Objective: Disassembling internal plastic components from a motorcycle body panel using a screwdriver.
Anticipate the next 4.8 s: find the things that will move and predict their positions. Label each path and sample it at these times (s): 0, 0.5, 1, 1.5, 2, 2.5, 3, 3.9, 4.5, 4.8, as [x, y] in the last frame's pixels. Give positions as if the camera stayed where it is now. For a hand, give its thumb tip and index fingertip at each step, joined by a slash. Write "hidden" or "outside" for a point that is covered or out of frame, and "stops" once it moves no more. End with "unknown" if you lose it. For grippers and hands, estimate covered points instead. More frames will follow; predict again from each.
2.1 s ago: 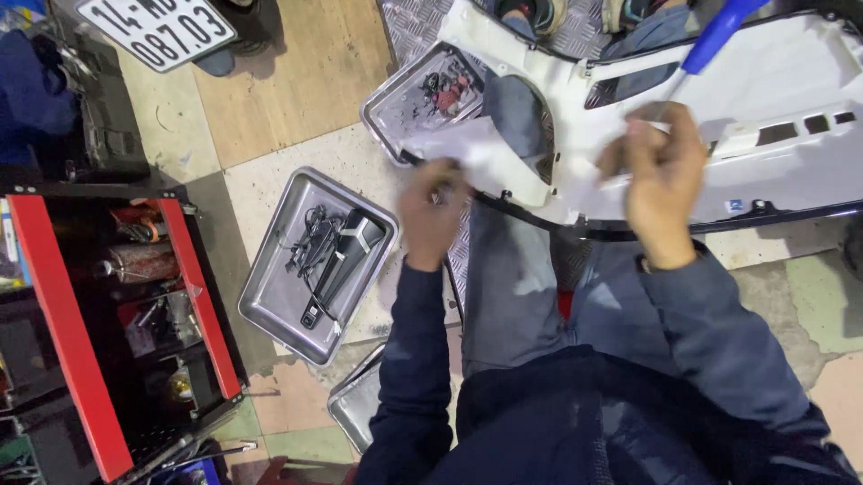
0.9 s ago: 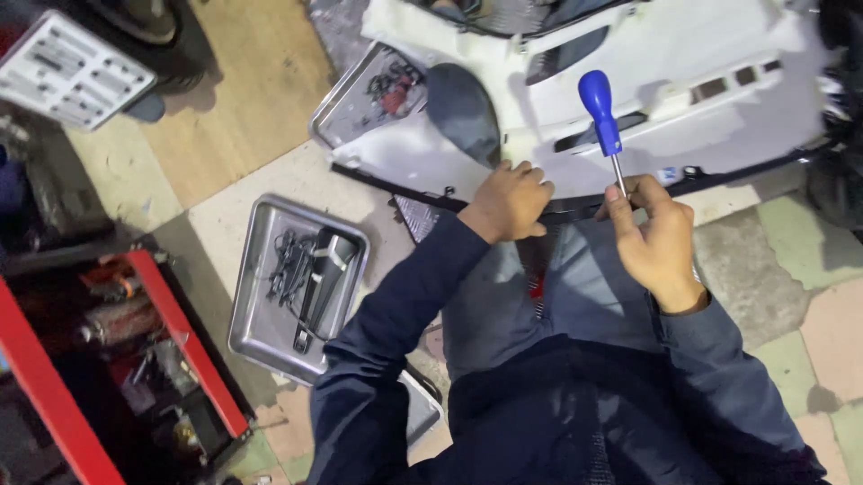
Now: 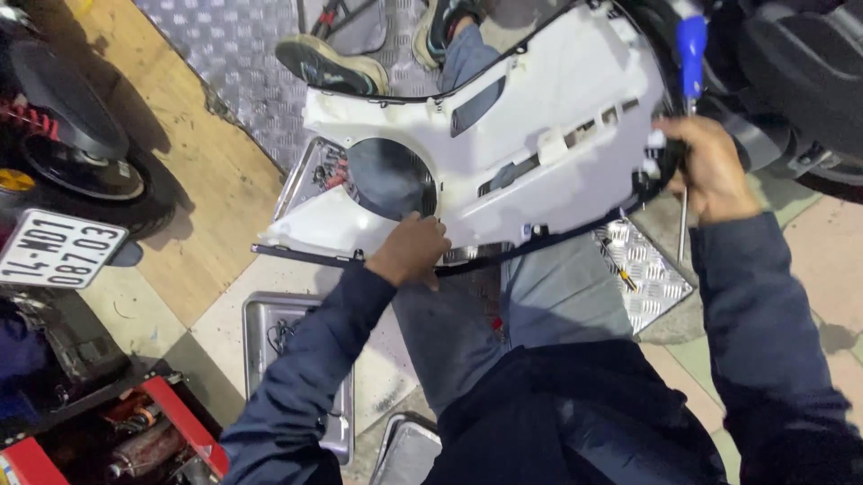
blue-handled screwdriver: [692, 104] [675, 171] [658, 186] [650, 188] [671, 195] [681, 205] [690, 206] [725, 271] [730, 258] [733, 153]
white motorcycle body panel: [506, 159] [522, 133] [517, 139] [518, 141] [522, 142] [521, 155] [502, 144] [536, 150] [531, 154] [521, 151]
long black plastic trim strip: [452, 267] [420, 223] [417, 224] [421, 228] [426, 229] [420, 242] [423, 257] [488, 259] [482, 261] [459, 255]
left hand: [430, 291]/[439, 254] [549, 290]/[545, 231] [547, 288]/[537, 243] [552, 299]/[513, 272] [465, 268]/[471, 225] [469, 271]/[474, 251] [421, 271]/[444, 238] [394, 245]/[391, 220] [393, 264]/[395, 239] [527, 276]/[527, 234]
right hand: [667, 125]/[655, 132] [610, 199]/[639, 188] [592, 213]/[624, 196] [583, 214]/[616, 197] [608, 226]/[634, 191] [620, 243]/[640, 214] [630, 251]/[652, 207] [731, 206]/[724, 194] [726, 192]/[711, 173] [696, 191]/[701, 179]

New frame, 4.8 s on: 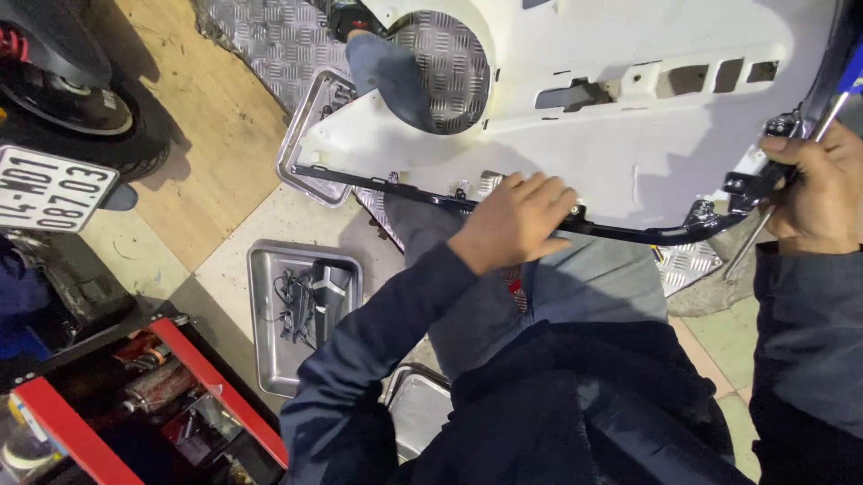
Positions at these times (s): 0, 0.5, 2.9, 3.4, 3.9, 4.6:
blue-handled screwdriver: [836, 104] [836, 111] hidden [670, 275] [831, 186] [770, 145]
white motorcycle body panel: [569, 89] [576, 85] hidden [503, 123] [480, 100] [448, 64]
long black plastic trim strip: [492, 212] [488, 209] [268, 332] [268, 316] stops
left hand: [560, 237]/[567, 190] [556, 239]/[570, 204] [285, 381]/[298, 375] [386, 271]/[378, 261] [455, 228]/[461, 206] [566, 161]/[552, 130]
right hand: [775, 149]/[785, 135] [762, 161]/[773, 146] unknown

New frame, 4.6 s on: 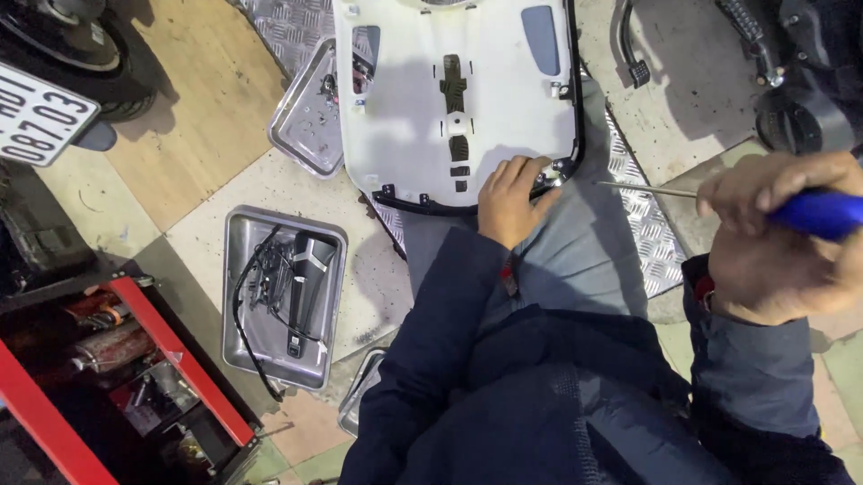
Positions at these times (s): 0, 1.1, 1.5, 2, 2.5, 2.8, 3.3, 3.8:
blue-handled screwdriver: [748, 205] [644, 215] [649, 221] [587, 240] [644, 246] [632, 222] [652, 194] [648, 189]
right hand: [812, 209]/[775, 188] [719, 257]/[657, 241] [713, 278]/[661, 269] [605, 326]/[582, 302] [654, 295]/[682, 309] [758, 232]/[725, 236] [692, 195]/[744, 193] [713, 200]/[710, 195]

